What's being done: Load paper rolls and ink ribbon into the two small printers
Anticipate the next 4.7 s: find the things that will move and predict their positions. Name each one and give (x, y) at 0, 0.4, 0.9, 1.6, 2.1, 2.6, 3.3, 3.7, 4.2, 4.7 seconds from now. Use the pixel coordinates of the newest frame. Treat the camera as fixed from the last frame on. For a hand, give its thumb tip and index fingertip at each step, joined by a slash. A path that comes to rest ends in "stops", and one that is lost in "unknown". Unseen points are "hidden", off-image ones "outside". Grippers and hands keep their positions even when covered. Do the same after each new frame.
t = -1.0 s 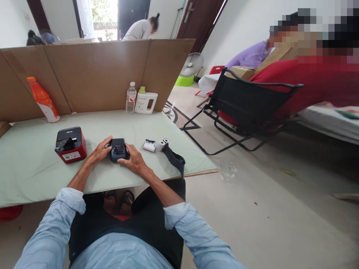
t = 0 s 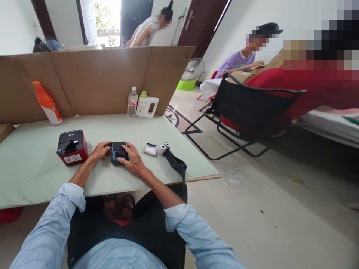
left hand: (110, 149)/(113, 142) (111, 151)/(114, 144) (109, 152)/(114, 150) (113, 152)/(118, 146) (114, 151)/(114, 142) (109, 153)/(114, 152) (111, 150)/(110, 151) stops
right hand: (118, 158)/(120, 145) (121, 154)/(120, 149) (121, 152)/(120, 150) (120, 151)/(121, 150) (123, 151)/(121, 150) stops

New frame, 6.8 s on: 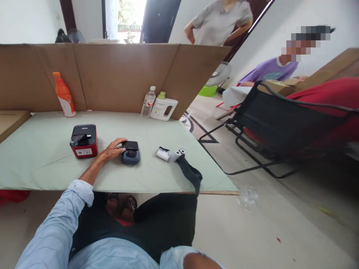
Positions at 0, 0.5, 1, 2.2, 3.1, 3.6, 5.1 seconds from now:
black ink ribbon roll: (131, 153) (131, 153) (131, 153) (131, 151) (131, 150) (135, 144) (168, 168)
left hand: (125, 150)/(129, 141) (125, 149)/(128, 140) (126, 148)/(128, 139) (125, 148)/(129, 140) (127, 141)/(130, 137) (126, 140)/(130, 137) (127, 145)/(130, 137)

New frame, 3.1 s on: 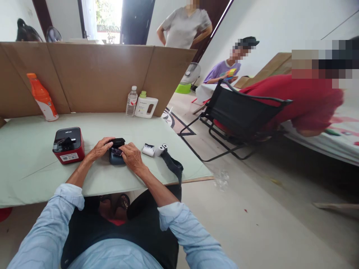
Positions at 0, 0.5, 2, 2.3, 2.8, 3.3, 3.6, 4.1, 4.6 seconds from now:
white paper roll with dark strip: (149, 150) (149, 150) (149, 150) (148, 147) (146, 149) (147, 150) (147, 150) (135, 146) (117, 148)
black ink ribbon roll: (117, 152) (119, 145) (150, 166) stops
right hand: (123, 152)/(116, 151) (126, 145)/(120, 144) (155, 148)/(151, 146) (149, 148)/(150, 144) (147, 153)/(148, 150) (148, 152)/(147, 152) (150, 151)/(148, 151) (136, 147)/(137, 150) (123, 149)/(120, 151)

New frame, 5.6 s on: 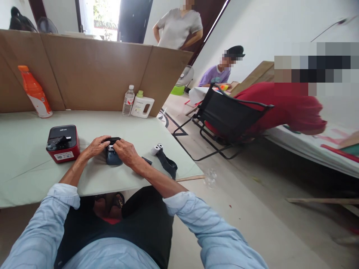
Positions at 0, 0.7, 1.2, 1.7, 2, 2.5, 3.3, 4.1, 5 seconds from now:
black ink ribbon roll: (148, 161) (148, 161) (148, 161) (148, 161) (148, 161) (148, 161) (148, 161) (145, 164) (144, 151)
right hand: (115, 148)/(114, 150) (115, 148)/(114, 149) (115, 150)/(114, 151) (115, 153)/(114, 154) (114, 155)/(113, 154) (114, 159)/(113, 157) (114, 156)/(116, 144) (138, 170)/(136, 164) (116, 152)/(114, 144)

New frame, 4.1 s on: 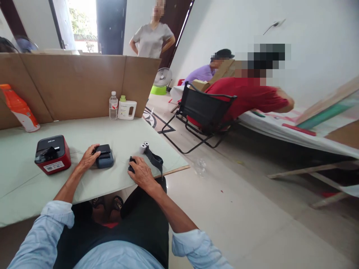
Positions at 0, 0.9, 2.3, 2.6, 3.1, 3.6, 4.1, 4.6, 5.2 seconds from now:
small blue-gray printer with black lid: (104, 156) (103, 158) (103, 159) (104, 157) (109, 146) (117, 142) stops
black ink ribbon roll: (132, 164) (131, 153) stops
left hand: (100, 152)/(100, 145) (100, 153)/(100, 147) (101, 171)/(101, 147) (100, 170)/(100, 146) (107, 158)/(105, 135) (115, 152)/(114, 132) (109, 155)/(111, 141) (107, 175)/(108, 168) (107, 177)/(108, 170)
right hand: (129, 171)/(127, 166) (107, 157)/(104, 150) (104, 170)/(108, 149) (105, 169)/(108, 148) (110, 157)/(112, 137) (118, 151)/(120, 134) (109, 165)/(106, 159) (127, 159)/(124, 153) (123, 160)/(120, 154)

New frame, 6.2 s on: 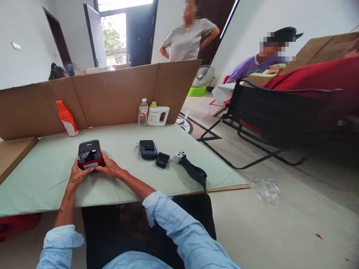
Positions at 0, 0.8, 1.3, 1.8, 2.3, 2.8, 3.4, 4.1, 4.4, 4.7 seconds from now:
red and black printer: (90, 155) (122, 159) stops
left hand: (95, 167)/(85, 157) (117, 170)/(110, 155) (115, 168)/(113, 159) (115, 168)/(112, 159) (115, 167)/(113, 161) (115, 168)/(113, 161) (115, 168)/(113, 162) (114, 168)/(113, 162) (114, 168)/(112, 162) (111, 160)/(110, 156)
right hand: (95, 168)/(97, 153) (126, 170)/(129, 155) (125, 170)/(132, 152) (125, 169)/(131, 152) (125, 169)/(131, 153) (125, 169)/(131, 152) (125, 169)/(131, 152) (125, 169)/(131, 152) (125, 169)/(131, 152) (127, 166)/(130, 151)

